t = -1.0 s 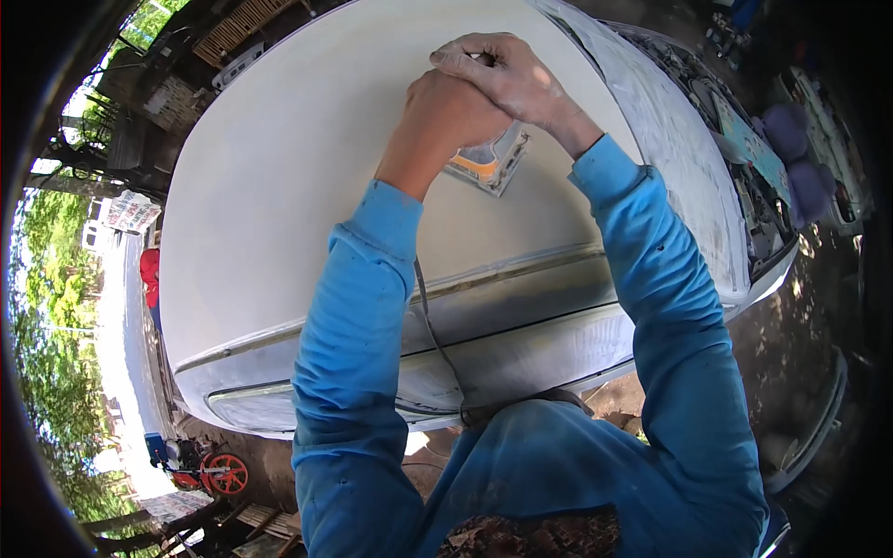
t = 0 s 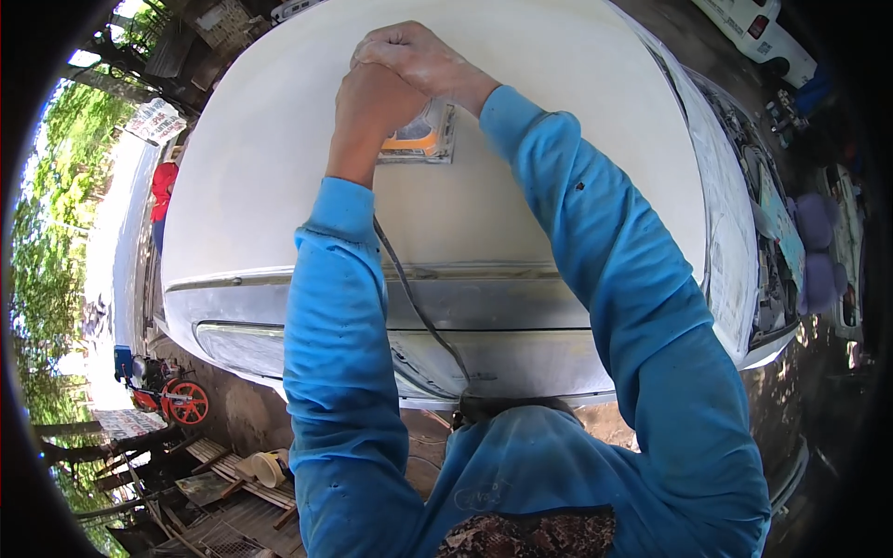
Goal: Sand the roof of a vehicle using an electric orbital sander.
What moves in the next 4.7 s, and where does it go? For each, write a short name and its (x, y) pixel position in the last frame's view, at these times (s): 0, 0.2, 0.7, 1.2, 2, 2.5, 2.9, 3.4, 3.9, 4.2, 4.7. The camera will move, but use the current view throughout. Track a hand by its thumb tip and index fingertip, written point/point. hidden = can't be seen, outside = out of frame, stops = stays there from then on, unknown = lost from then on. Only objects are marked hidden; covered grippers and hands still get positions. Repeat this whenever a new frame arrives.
orange and gray electric orbital sander: (413, 128) (397, 138) (552, 130) (676, 185) (517, 159) (396, 165) (375, 171) (467, 167) (471, 170) (442, 174) (494, 175)
left hand: (415, 86)/(401, 85) (400, 90)/(387, 90) (586, 91)/(566, 64) (724, 189)/(721, 172) (544, 104)/(529, 88) (395, 103)/(384, 94) (372, 107)/(361, 98) (474, 107)/(463, 102) (476, 111)/(463, 100) (442, 115)/(427, 105) (502, 114)/(489, 105)
right hand: (360, 55)/(352, 64) (343, 70)/(342, 83) (568, 43)/(557, 58) (737, 149)/(720, 144) (503, 55)/(487, 69) (332, 79)/(331, 96) (306, 93)/(308, 108) (423, 65)/(414, 85) (427, 70)/(418, 87) (385, 81)/(379, 98) (456, 70)/(443, 86)

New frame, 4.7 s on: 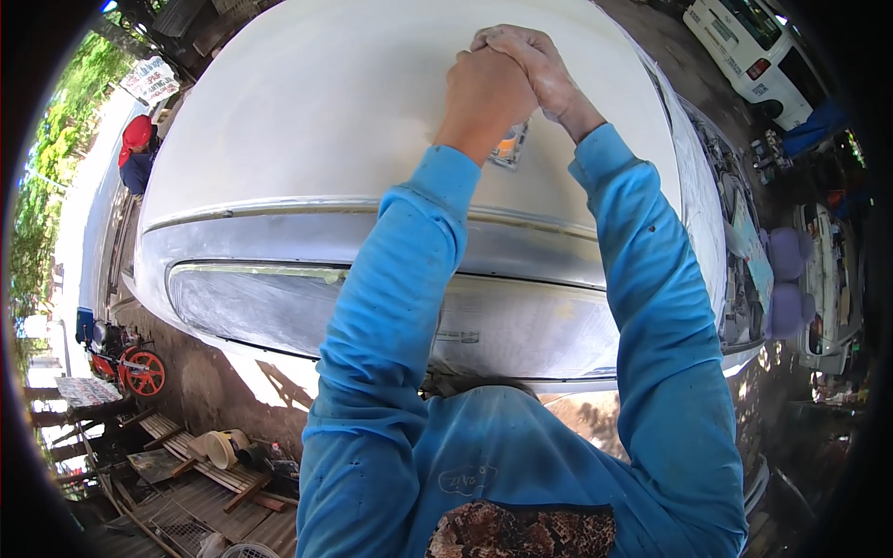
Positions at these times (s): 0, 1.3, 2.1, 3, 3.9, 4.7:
orange and gray electric orbital sander: (502, 135) (540, 152) (452, 145) (574, 170) (569, 158) (463, 116)
left hand: (516, 86)/(505, 80) (561, 104)/(548, 93) (460, 93)/(442, 80) (598, 123)/(588, 112) (595, 120)/(581, 98) (475, 70)/(457, 65)
right hand: (490, 40)/(474, 52) (540, 56)/(522, 67) (423, 51)/(409, 67) (590, 77)/(571, 83) (584, 64)/(566, 70) (436, 26)/(426, 38)

